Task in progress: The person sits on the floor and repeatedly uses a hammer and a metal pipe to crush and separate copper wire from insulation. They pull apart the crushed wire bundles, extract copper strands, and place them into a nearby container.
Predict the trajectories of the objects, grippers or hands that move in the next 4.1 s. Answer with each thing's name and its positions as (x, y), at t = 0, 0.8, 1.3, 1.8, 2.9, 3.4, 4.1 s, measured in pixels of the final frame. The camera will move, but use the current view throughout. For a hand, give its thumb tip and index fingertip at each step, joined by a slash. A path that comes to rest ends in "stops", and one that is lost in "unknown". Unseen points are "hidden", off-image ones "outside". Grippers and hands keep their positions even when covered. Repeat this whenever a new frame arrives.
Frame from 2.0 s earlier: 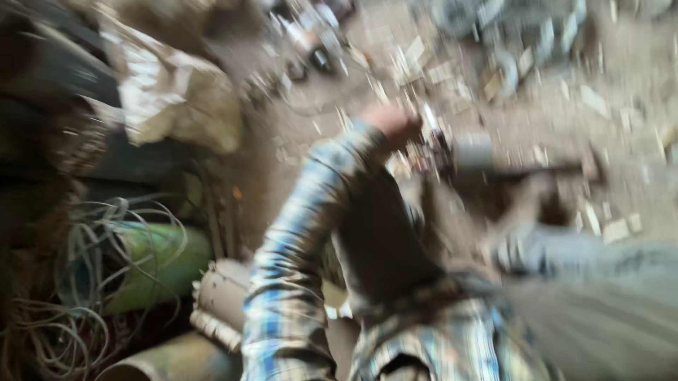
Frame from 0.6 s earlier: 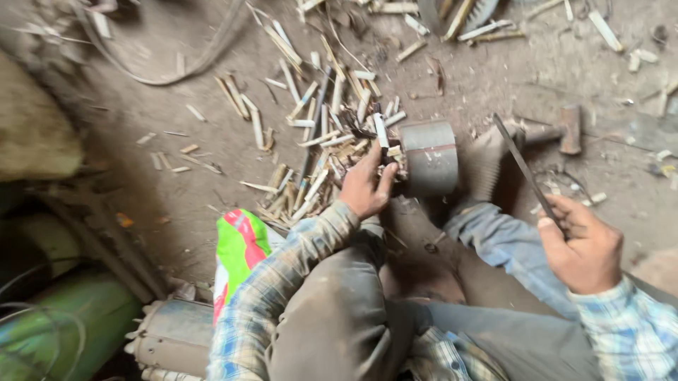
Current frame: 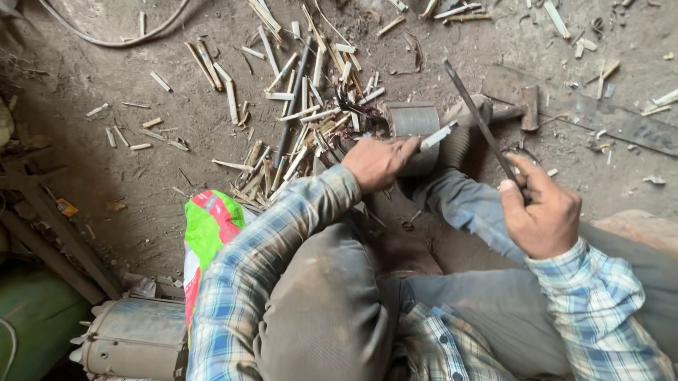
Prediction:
thin metal rod (chisel): (484, 129) (433, 156) (445, 138) (483, 148) (426, 143) (470, 174) (426, 165)
left hand: (390, 158)/(411, 130) (390, 151)/(384, 145) (392, 148)/(392, 148) (388, 140)/(384, 145) (379, 129)/(370, 127) (386, 135)/(380, 120) (362, 76)/(364, 46)
right hand: (506, 183)/(513, 161) (448, 178)/(449, 175) (471, 170)/(470, 165) (479, 179)/(482, 165) (455, 183)/(452, 172) (460, 192)/(462, 176) (455, 203)/(455, 195)

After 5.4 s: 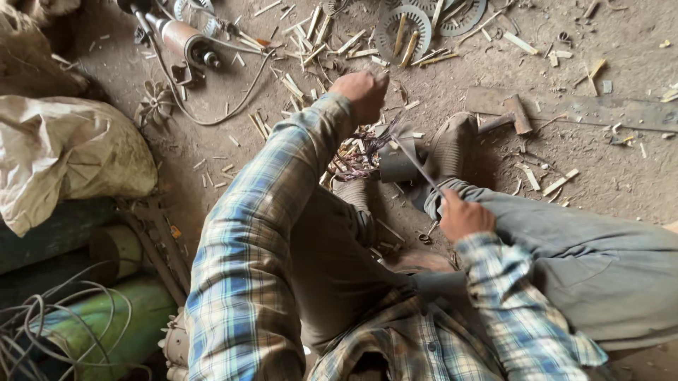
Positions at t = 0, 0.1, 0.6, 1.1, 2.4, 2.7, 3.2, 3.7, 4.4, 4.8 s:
thin metal rod (chisel): (420, 167) (434, 165) (466, 138) (430, 142) (533, 119) (431, 157) (436, 146) (456, 155) (490, 105) (637, 57)
left hand: (377, 99)/(370, 96) (376, 102)/(369, 95) (385, 147)/(380, 124) (393, 152)/(387, 142) (397, 154)/(395, 140) (395, 146)/(389, 130) (382, 52)/(376, 40) (363, 87)/(357, 71) (355, 102)/(355, 82) (362, 115)/(367, 89)
right hand: (450, 196)/(449, 191) (452, 191)/(454, 186) (445, 172)/(449, 164) (425, 175)/(427, 171) (482, 142)/(496, 136) (438, 160)/(439, 153) (446, 177)/(450, 169) (472, 163)/(472, 161) (501, 136)/(511, 128) (646, 112)/(647, 103)

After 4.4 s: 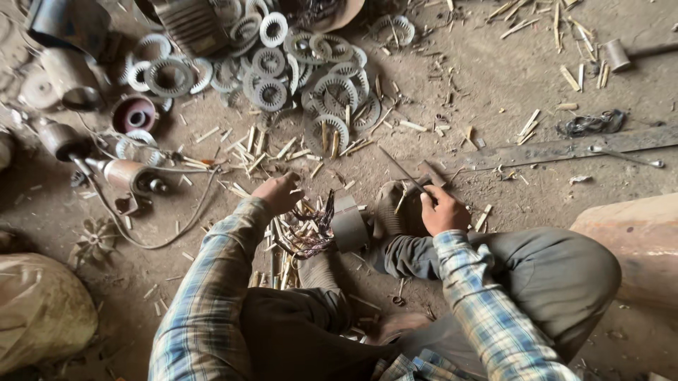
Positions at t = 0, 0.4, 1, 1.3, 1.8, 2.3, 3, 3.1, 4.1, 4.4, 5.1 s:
thin metal rod (chisel): (407, 174) (478, 127) (397, 145) (373, 146) (321, 199) (348, 208) (363, 163) (362, 158) (348, 162) (403, 150) (368, 232)
left hand: (301, 194)/(297, 179) (311, 202)/(310, 181) (377, 264)/(377, 238) (366, 237)/(366, 224) (348, 218)/(346, 209) (319, 198)/(312, 191) (358, 199)/(366, 186) (355, 201)/(361, 188) (325, 216)/(324, 202) (323, 214)/(314, 211) (335, 230)/(347, 219)
right hand: (424, 194)/(428, 186) (499, 157)/(498, 152) (437, 154)/(431, 146) (415, 154)/(410, 150) (379, 191)/(375, 185) (408, 199)/(404, 189) (407, 168)/(402, 162) (406, 164)/(402, 158) (383, 164)/(383, 157) (432, 162)/(432, 152) (386, 236)/(384, 230)

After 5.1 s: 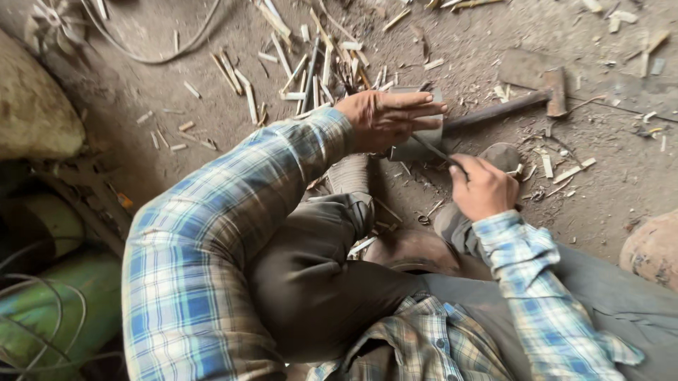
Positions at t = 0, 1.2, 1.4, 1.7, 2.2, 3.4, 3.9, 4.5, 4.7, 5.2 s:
thin metal rod (chisel): (434, 151) (421, 130) (426, 128) (425, 128) (442, 132) (412, 174) (404, 158) (416, 179) (412, 178) (428, 190)
left hand: (397, 139)/(419, 130) (382, 115)/(384, 102) (386, 120)/(378, 106) (382, 122)/(377, 124) (386, 120)/(379, 126) (397, 151)/(372, 143) (387, 151)/(369, 151) (392, 153)/(384, 143) (409, 132)/(399, 126) (396, 143)/(397, 136)
right hand: (456, 166)/(456, 157) (436, 134)/(441, 123) (441, 134)/(443, 122) (439, 127)/(443, 119) (449, 130)/(474, 127) (418, 190)/(449, 176) (428, 199)/(424, 180) (430, 206)/(424, 178) (435, 200)/(429, 177) (435, 196)/(445, 192)

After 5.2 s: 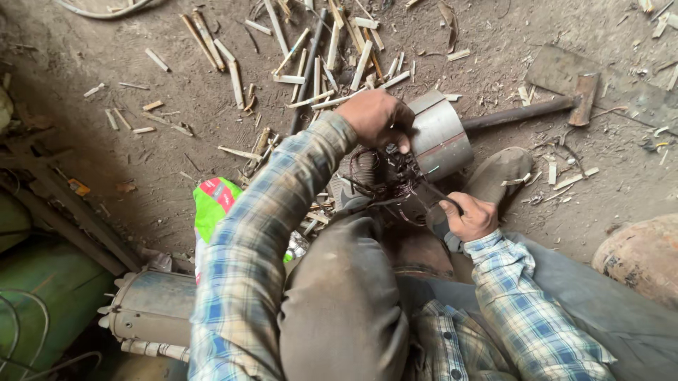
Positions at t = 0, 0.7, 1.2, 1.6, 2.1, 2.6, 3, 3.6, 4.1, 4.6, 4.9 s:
thin metal rod (chisel): (432, 190) (427, 186) (410, 196) (403, 191) (399, 161) (410, 133) (406, 144) (410, 159) stops
hammer: (538, 109) (538, 109) (538, 109) (538, 109) (538, 109) (538, 109) (538, 109) (538, 109) (557, 100) (579, 118) (593, 125)
left hand: (407, 143)/(408, 133) (380, 156)/(387, 139) (401, 176)/(382, 159) (406, 175)/(386, 168) (392, 123)/(374, 121) (390, 196)/(418, 163) (395, 175)/(408, 150) (398, 195)/(410, 178) (423, 223)/(407, 205) (420, 216)/(431, 197) (430, 215)/(419, 199)
right hand: (441, 199)/(450, 194) (429, 193)/(440, 193) (411, 202)/(410, 206) (403, 208)/(397, 208) (396, 190)/(393, 184) (412, 166)/(411, 142) (409, 178)/(410, 166) (492, 98)/(516, 76) (503, 90)/(513, 86) (558, 98)/(572, 111) (569, 104)/(573, 106)

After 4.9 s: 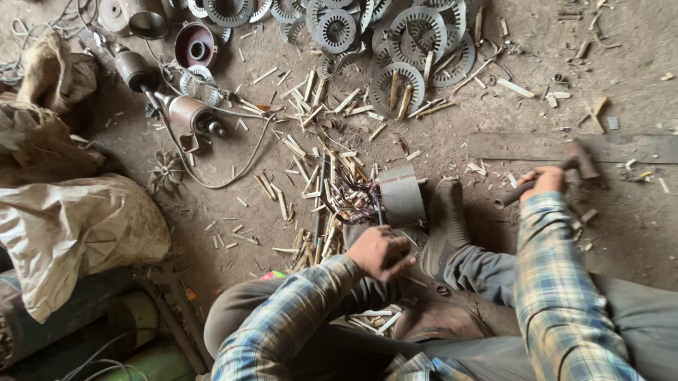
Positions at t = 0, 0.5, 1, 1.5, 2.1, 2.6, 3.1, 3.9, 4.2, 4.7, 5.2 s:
thin metal rod (chisel): (381, 220) (380, 212) hidden hidden hidden (354, 200) (329, 205) (288, 214) (283, 223) (269, 249) (286, 304)
hammer: (553, 175) (475, 230) (462, 232) (441, 244) (426, 242) (384, 250) (433, 244) (328, 271) (381, 256) (550, 192) (606, 375)
small bundle of copper wire: hidden hidden hidden hidden hidden hidden hidden (345, 216) (325, 222) (316, 243) (342, 238)
left hand: (411, 262)/(403, 253) (414, 238)/(403, 234) (399, 215)/(380, 224) (388, 223)/(377, 229) (377, 218)/(367, 215) (360, 206)/(360, 204) (369, 214)/(363, 214) (339, 208)/(329, 214) (286, 200)/(293, 207) (174, 258)/(243, 246) (228, 296)/(283, 304)
right hand: (532, 167)/(539, 168) (455, 221)/(461, 218) (438, 223)/(460, 208) (405, 230)/(429, 211) (403, 239)/(418, 211) (371, 245)/(377, 216) (406, 228)/(428, 207) (336, 271)/(331, 240) (374, 248)/(380, 215) (495, 169)/(511, 159) (361, 237)/(350, 220)

